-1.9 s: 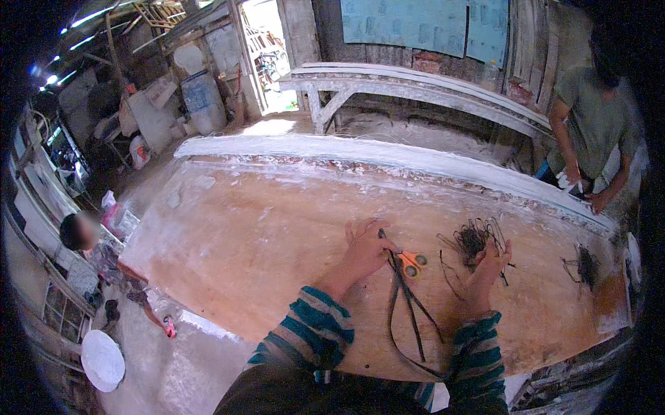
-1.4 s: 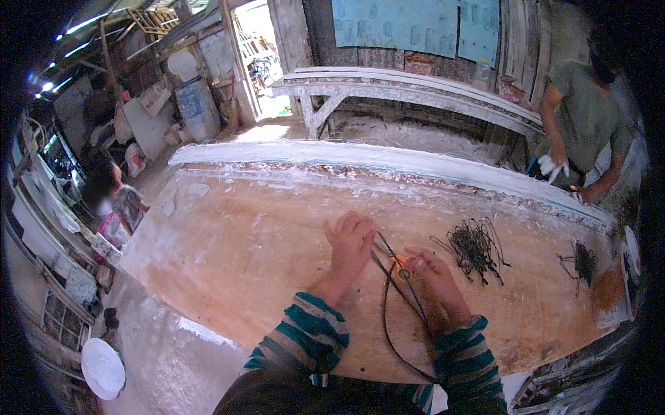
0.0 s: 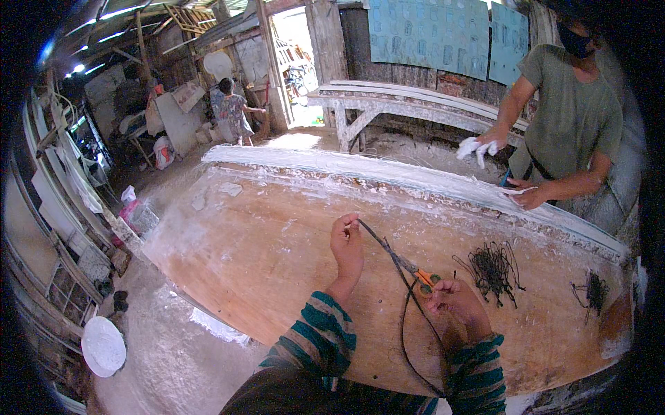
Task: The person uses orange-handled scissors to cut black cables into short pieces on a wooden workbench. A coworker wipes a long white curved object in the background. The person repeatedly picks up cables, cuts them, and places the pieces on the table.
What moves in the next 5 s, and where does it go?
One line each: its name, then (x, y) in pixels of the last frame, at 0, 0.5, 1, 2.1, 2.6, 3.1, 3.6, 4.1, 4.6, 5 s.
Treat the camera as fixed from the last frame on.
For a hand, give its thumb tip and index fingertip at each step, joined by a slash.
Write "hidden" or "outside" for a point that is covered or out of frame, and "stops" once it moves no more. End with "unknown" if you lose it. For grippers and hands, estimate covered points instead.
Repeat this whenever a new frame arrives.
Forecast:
short black cable strip: (395, 256) (429, 246) (429, 241) (450, 248) (451, 224) (449, 227) (459, 247) (462, 254) (460, 264) (416, 231)
left hand: (356, 222)/(357, 218) (378, 233)/(379, 229) (375, 232)/(376, 229) (421, 264)/(423, 265) (424, 276)/(425, 278) (425, 279)/(427, 282) (429, 288)/(429, 283) (426, 299)/(426, 294) (427, 306)/(429, 301) (426, 274)/(428, 275)
right hand: (434, 294)/(433, 297) (481, 268)/(478, 264) (488, 268)/(483, 262) (440, 282)/(440, 282) (436, 279)/(435, 280) (432, 283)/(434, 282) (435, 282)/(439, 280) (447, 273)/(448, 274) (480, 265)/(473, 255) (431, 287)/(431, 277)

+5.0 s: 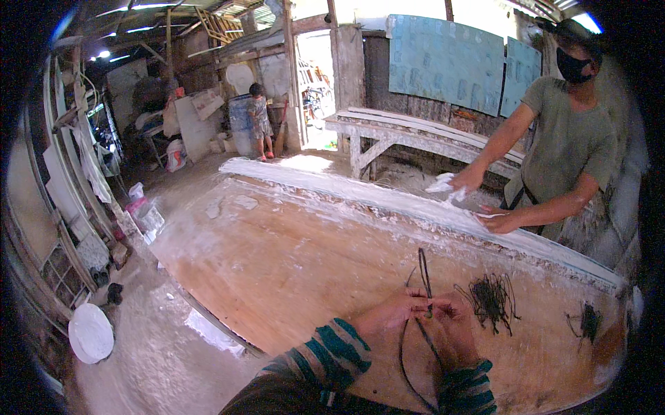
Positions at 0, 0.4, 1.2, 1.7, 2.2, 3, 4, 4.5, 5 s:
short black cable strip: (422, 259) (418, 256) (399, 269) (408, 258) (428, 257) (434, 278) (453, 277) (467, 286) (446, 292)

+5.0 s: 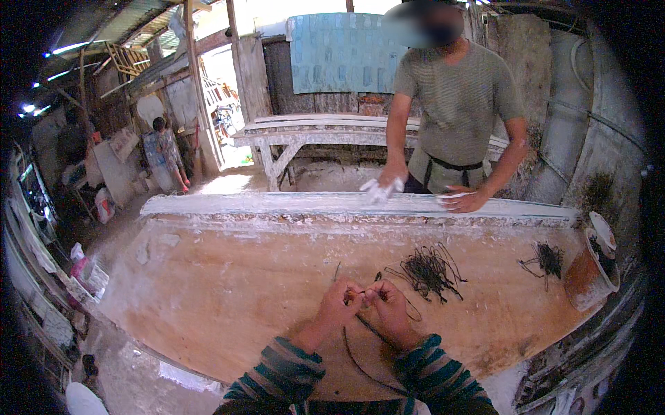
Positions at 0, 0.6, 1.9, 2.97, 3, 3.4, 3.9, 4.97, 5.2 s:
short black cable strip: (377, 279) (366, 294) (377, 279) (365, 295) (366, 294) (366, 293) hidden (372, 309) (366, 307)
left hand: (359, 294)/(356, 291) (362, 298)/(360, 294) (361, 295)/(359, 286) (362, 295)/(363, 290) (361, 295)/(363, 290) (362, 294)/(364, 289) (362, 296)/(363, 295) (370, 299)/(370, 297) (370, 300)/(369, 298)

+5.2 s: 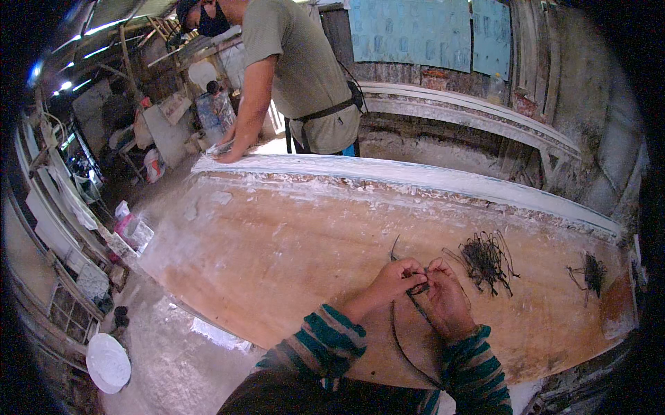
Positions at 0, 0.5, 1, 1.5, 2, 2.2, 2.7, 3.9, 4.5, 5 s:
short black cable strip: (419, 287) (418, 303) (417, 307) (429, 262) (420, 263) (422, 258) (415, 258) (423, 262) (407, 264) (405, 266)
left hand: (423, 280)/(422, 277) (423, 288)/(421, 285) (416, 289)/(415, 292) (423, 271)/(425, 265) (413, 268)/(414, 264) (402, 259)/(405, 258) (392, 252)/(393, 252) (414, 264)/(415, 265) (395, 249)/(392, 244) (395, 253)/(393, 249)
right hand: (430, 275)/(432, 271) (424, 281)/(426, 277) (424, 286)/(427, 281) (440, 266)/(438, 249) (443, 262)/(443, 254) (449, 261)/(444, 254) (444, 270)/(440, 262) (444, 268)/(443, 259) (423, 278)/(420, 283) (418, 289)/(415, 289)

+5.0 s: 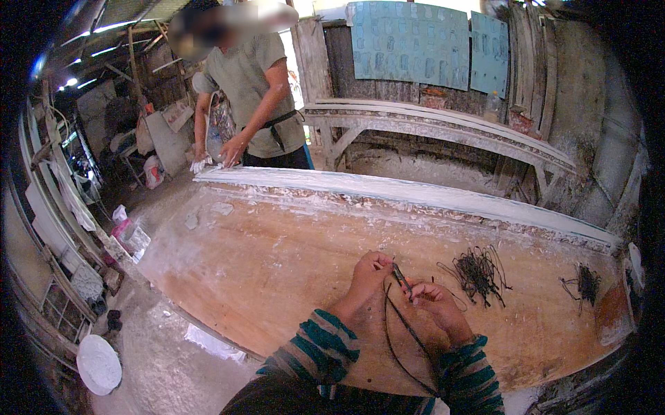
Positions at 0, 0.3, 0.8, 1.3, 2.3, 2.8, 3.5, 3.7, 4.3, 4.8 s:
short black cable strip: (401, 278) (410, 273) (431, 290) (394, 272) (420, 288) (417, 275) (394, 279) (395, 281) (422, 277) (435, 290)
left hand: (391, 266)/(389, 263) (398, 271)/(398, 267) (420, 304)/(419, 305) (386, 260)/(385, 260) (412, 293)/(414, 291) (404, 276)/(397, 278) (388, 261)/(385, 263) (390, 264)/(389, 264) (419, 300)/(417, 298) (430, 312)/(426, 312)
right hand: (413, 300)/(410, 299) (419, 294)/(423, 290) (443, 274)/(444, 274) (408, 297)/(406, 293) (422, 285)/(427, 285) (435, 274)/(436, 272) (407, 306)/(400, 299) (405, 308)/(401, 301) (429, 279)/(434, 280) (441, 272)/(441, 268)

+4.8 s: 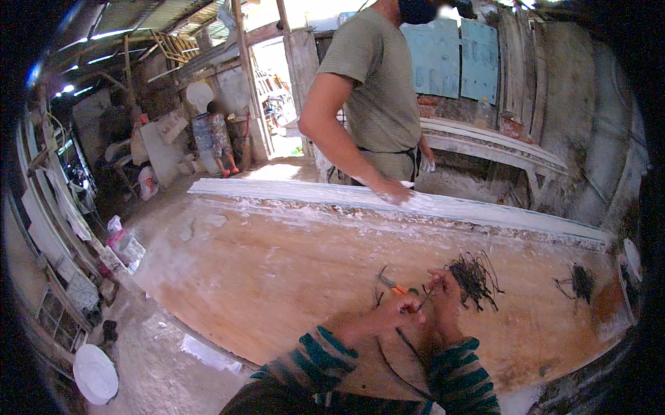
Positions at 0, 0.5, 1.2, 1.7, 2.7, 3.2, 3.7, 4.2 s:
short black cable strip: (427, 297) (382, 286) (407, 277) (428, 296) (383, 291) (408, 276) (425, 305) (413, 283)
left hand: (422, 318)/(418, 318) (377, 269)/(374, 270) (397, 287)/(397, 283) (425, 326)/(423, 324) (379, 271)/(376, 270) (399, 288)/(397, 285) (421, 328)/(417, 326) (400, 291)/(396, 290)
right hand: (433, 279)/(433, 275) (392, 311)/(387, 307) (413, 295)/(418, 293) (435, 282)/(439, 284) (391, 315)/(388, 311) (409, 295)/(415, 295) (425, 286)/(429, 285) (427, 280)/(427, 277)

